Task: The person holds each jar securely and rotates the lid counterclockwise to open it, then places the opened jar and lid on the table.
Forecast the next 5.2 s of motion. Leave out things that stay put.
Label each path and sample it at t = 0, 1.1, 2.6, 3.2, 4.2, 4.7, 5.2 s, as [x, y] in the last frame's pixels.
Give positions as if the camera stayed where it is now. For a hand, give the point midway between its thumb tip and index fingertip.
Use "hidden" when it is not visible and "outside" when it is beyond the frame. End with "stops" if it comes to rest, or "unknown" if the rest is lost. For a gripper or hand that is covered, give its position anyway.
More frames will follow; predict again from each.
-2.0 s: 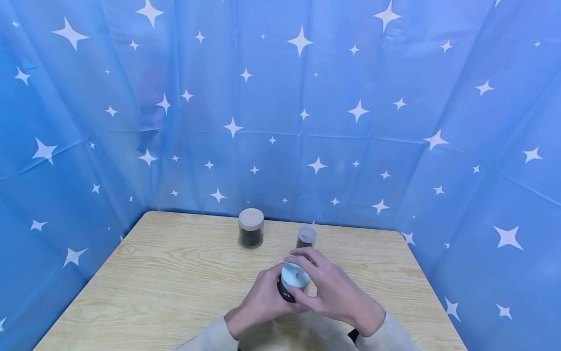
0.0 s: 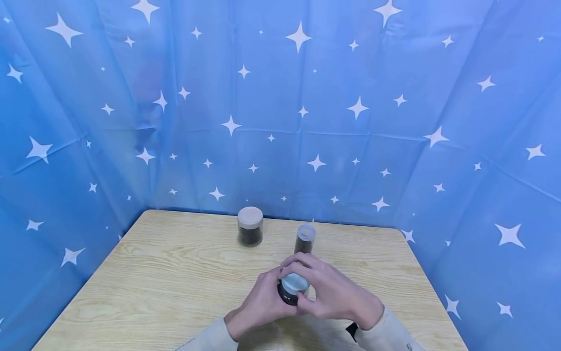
light blue lid: [295, 282] [294, 280] [291, 283] [293, 286] [295, 284] [305, 269] [321, 259]
right hand: [298, 288] [289, 281] [291, 284] [297, 292] [299, 286] [307, 271] [323, 260]

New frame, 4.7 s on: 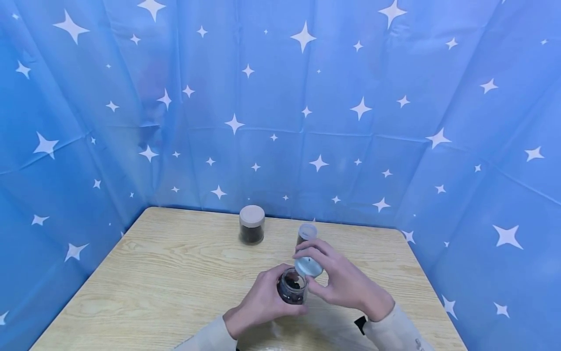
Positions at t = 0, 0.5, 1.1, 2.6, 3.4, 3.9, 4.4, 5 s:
round glass jar with dark contents: [292, 289] [292, 288] [294, 287] [288, 284] [285, 267] [282, 255] stops
light blue lid: [309, 266] [325, 258] [344, 254] [372, 256] [380, 260] stops
left hand: [311, 294] [311, 292] [312, 292] [306, 287] [301, 270] [296, 258] [292, 257] [289, 254]
right hand: [308, 269] [324, 259] [343, 253] [375, 256] [366, 250] [355, 252] [349, 258] [343, 266]

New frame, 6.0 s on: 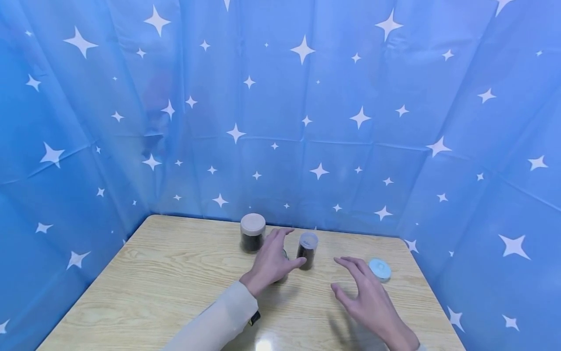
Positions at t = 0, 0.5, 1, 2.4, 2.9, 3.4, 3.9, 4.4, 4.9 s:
slim clear jar with dark contents: [306, 254] [306, 254] [309, 252] [313, 266] [313, 269] [308, 272] [304, 278] [299, 278] [297, 279]
translucent plastic lid: [309, 240] [309, 240] [311, 240] [316, 249] [317, 251] [311, 254] [309, 260] stops
left hand: [306, 244] [317, 242] [323, 241] [326, 248] [326, 251] [322, 258] [316, 262] [316, 269] [316, 271]
right hand: [341, 273] [342, 266] [342, 264] [337, 252] [332, 249] [318, 254] [310, 260] stops

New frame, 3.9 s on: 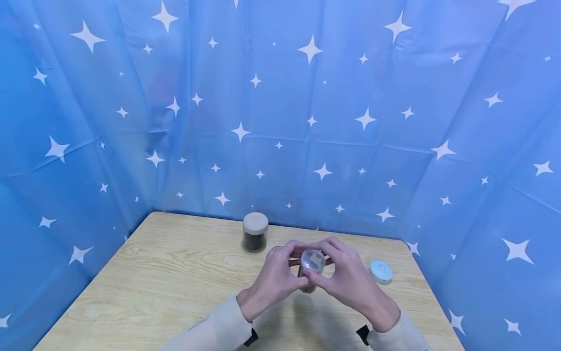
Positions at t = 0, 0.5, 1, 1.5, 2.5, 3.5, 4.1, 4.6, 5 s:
slim clear jar with dark contents: [307, 278] [302, 278] [301, 279] [299, 280] [296, 284] [299, 290] [296, 287] [293, 282] [292, 283]
translucent plastic lid: [313, 260] [312, 260] [310, 261] [309, 264] [306, 269] [308, 277] [306, 273] [305, 266] [304, 268]
left hand: [320, 263] [320, 270] [320, 272] [320, 277] [318, 281] [319, 287] [315, 283] [311, 276] [311, 277]
right hand: [314, 260] [313, 261] [310, 263] [308, 266] [305, 275] [310, 284] [306, 277] [304, 265] [303, 267]

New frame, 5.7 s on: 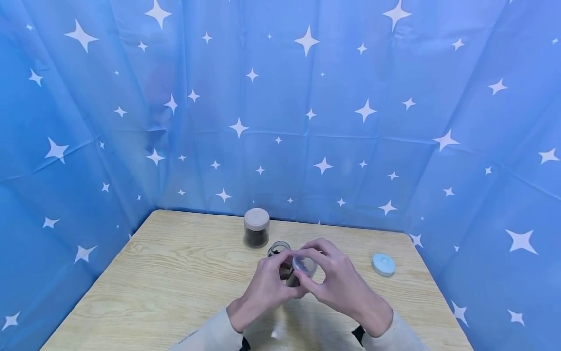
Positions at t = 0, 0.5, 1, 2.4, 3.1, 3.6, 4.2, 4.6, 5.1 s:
right hand: [303, 265] [303, 267] [307, 279] [302, 268] [298, 262] [303, 262] [304, 269] stops

